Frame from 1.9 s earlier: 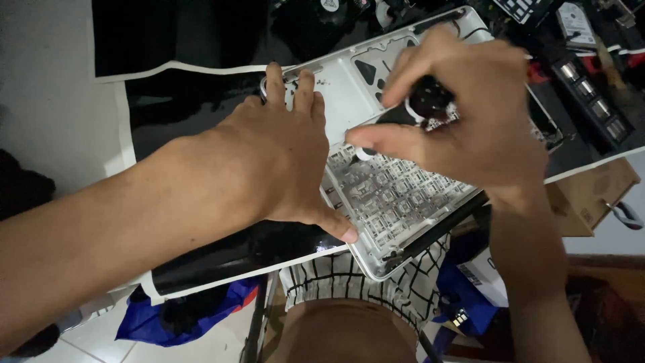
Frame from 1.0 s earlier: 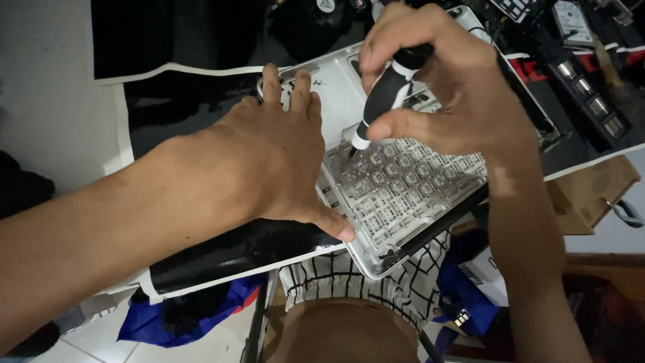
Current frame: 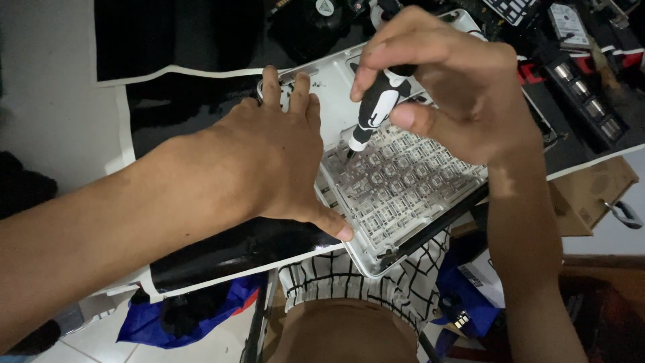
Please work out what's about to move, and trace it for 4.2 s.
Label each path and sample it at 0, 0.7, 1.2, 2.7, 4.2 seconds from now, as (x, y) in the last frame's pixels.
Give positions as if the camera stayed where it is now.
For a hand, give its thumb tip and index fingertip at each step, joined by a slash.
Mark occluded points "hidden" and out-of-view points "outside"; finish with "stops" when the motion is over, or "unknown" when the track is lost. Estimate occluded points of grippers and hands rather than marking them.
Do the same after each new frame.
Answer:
left hand: (353, 242)/(312, 97) (343, 234)/(309, 97) (358, 190)/(324, 138) (368, 151)/(342, 124) (379, 164)/(340, 142)
right hand: (389, 114)/(368, 65) (390, 126)/(379, 70) (395, 104)/(366, 52) (335, 63)/(335, 45) (400, 105)/(355, 64)

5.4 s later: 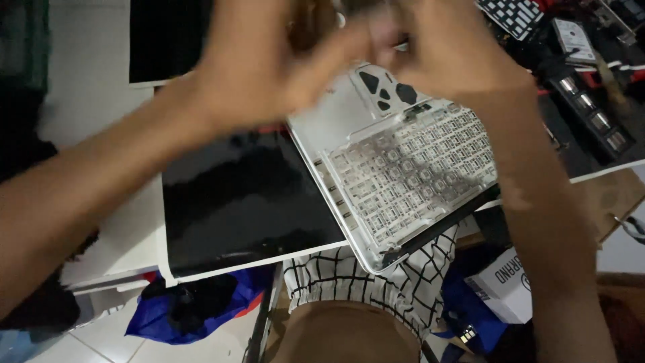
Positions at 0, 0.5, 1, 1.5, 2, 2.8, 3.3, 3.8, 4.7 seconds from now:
black and white screwdriver: hidden (414, 261) (415, 263) (421, 232) (379, 99) (391, 118) (404, 73) (400, 70) (399, 82)
left hand: (381, 31)/(358, 13) (420, 216)/(413, 220) (417, 230)/(412, 217) (412, 173)/(427, 192) (385, 113)/(385, 77) (390, 139)/(386, 104) (404, 128)/(382, 94) (403, 121)/(390, 111) (389, 122)/(367, 120)
right hand: (378, 54)/(384, 32) (346, 80)/(343, 79) (343, 81)/(338, 85) (346, 77)/(343, 67) (369, 55)/(360, 35) (360, 51)/(377, 60) (360, 94)/(381, 32) (366, 89)/(390, 63) (370, 95)/(379, 45)

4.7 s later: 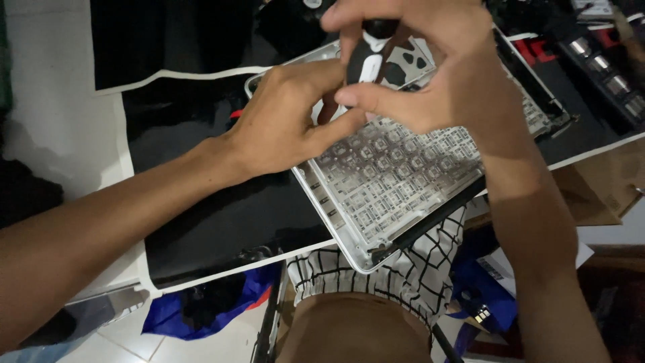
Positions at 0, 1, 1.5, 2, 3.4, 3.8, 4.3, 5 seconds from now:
black and white screwdriver: (368, 67) (354, 77) (364, 56) (360, 60) (351, 73) (357, 72) (366, 69) (363, 68)
left hand: (364, 111)/(341, 111) (363, 114)/(348, 122) (366, 101)/(331, 115) (368, 104)/(342, 101) (363, 109)/(355, 105) (370, 118)/(362, 107) (378, 119)/(365, 120) (376, 119)/(361, 119)
right hand: (337, 84)/(335, 28) (362, 81)/(322, 13) (351, 83)/(326, 22) (353, 85)/(334, 3) (370, 73)/outside (361, 76)/outside (369, 75)/(334, 11) (360, 77)/(330, 15)

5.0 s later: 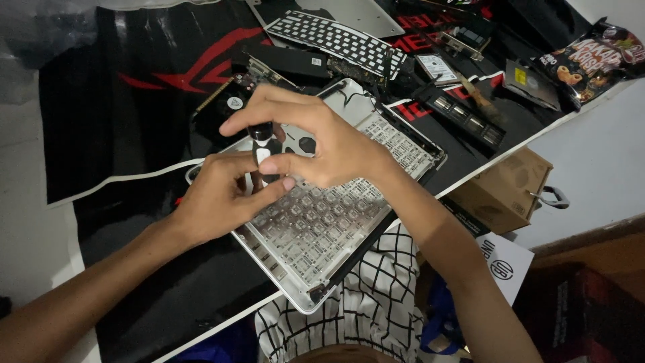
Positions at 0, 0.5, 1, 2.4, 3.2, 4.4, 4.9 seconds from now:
black and white screwdriver: (266, 154) (263, 154) (266, 156) (260, 154) (262, 155) (261, 152) (223, 127)
left hand: (292, 185)/(281, 187) (289, 183)/(275, 189) (292, 185)/(283, 185) (291, 184)/(261, 198) (286, 179)/(283, 181) (282, 177)/(273, 183) (254, 147)/(259, 148)
right hand: (256, 164)/(227, 130) (255, 164)/(230, 135) (255, 163)/(238, 139) (253, 174)/(232, 132) (259, 161)/(229, 129) (249, 164)/(227, 126) (281, 119)/(246, 105)

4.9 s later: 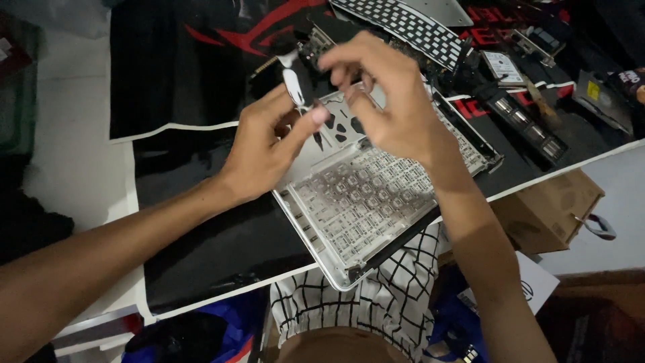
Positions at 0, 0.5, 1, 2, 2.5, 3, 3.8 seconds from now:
black and white screwdriver: (295, 88) (266, 69) (254, 71) (354, 262) stops
left hand: (323, 113)/(324, 115) (302, 90)/(301, 94) (289, 83)/(294, 91) (351, 227)/(340, 223) (346, 219)/(346, 220) (355, 210)/(343, 217) (359, 217)/(344, 219)
right hand: (352, 89)/(323, 68) (317, 136)/(297, 78) (322, 128)/(295, 74) (312, 119)/(292, 100) (307, 124)/(290, 107) (300, 118)/(292, 95) (366, 75)/(342, 36)

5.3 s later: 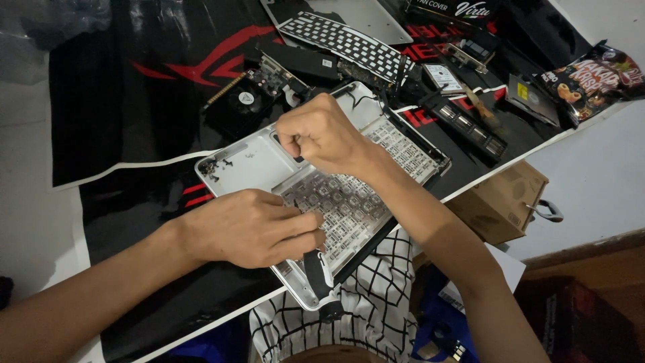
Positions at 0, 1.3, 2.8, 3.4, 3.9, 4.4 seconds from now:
black and white screwdriver: (317, 272) (317, 269) (319, 253) (298, 194) (300, 193) (292, 188)
left hand: (311, 246)/(309, 236) (311, 246)/(307, 236) (315, 236)/(313, 221) (310, 211)/(293, 197) (310, 208)/(280, 203) (315, 200)/(302, 194)

